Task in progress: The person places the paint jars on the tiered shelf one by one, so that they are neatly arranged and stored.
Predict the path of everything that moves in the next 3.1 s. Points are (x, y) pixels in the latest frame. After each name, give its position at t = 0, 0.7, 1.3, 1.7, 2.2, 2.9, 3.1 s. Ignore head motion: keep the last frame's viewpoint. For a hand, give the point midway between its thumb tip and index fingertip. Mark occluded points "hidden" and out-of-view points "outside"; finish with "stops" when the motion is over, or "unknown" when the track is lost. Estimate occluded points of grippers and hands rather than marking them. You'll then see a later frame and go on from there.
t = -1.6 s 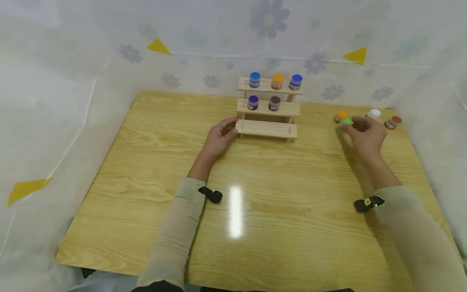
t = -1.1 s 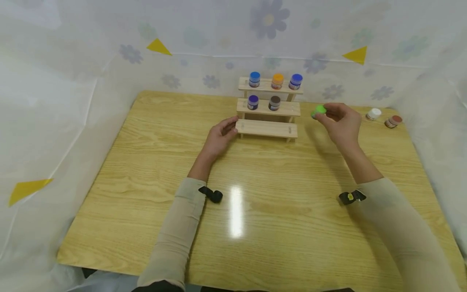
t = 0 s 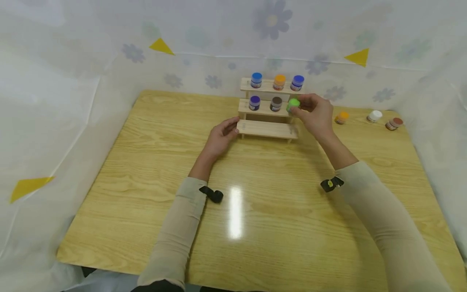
right hand: (295, 103) (315, 114) (344, 123) (353, 121) (344, 116) (343, 119) (339, 121)

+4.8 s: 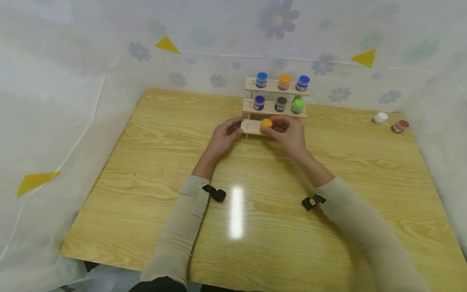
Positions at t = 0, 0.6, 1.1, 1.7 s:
orange-lidded paint jar: (266, 125) (256, 124) stops
right hand: (268, 124) (257, 123) (274, 126) (322, 127)

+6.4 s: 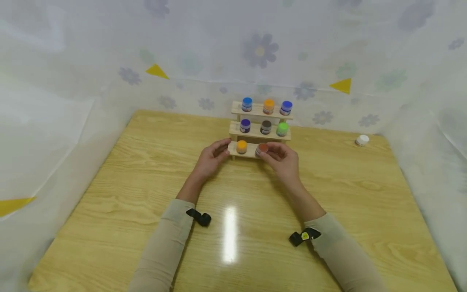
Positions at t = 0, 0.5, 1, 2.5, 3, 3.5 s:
right hand: (266, 149) (266, 150) (292, 147) (367, 138) (363, 138) (357, 139)

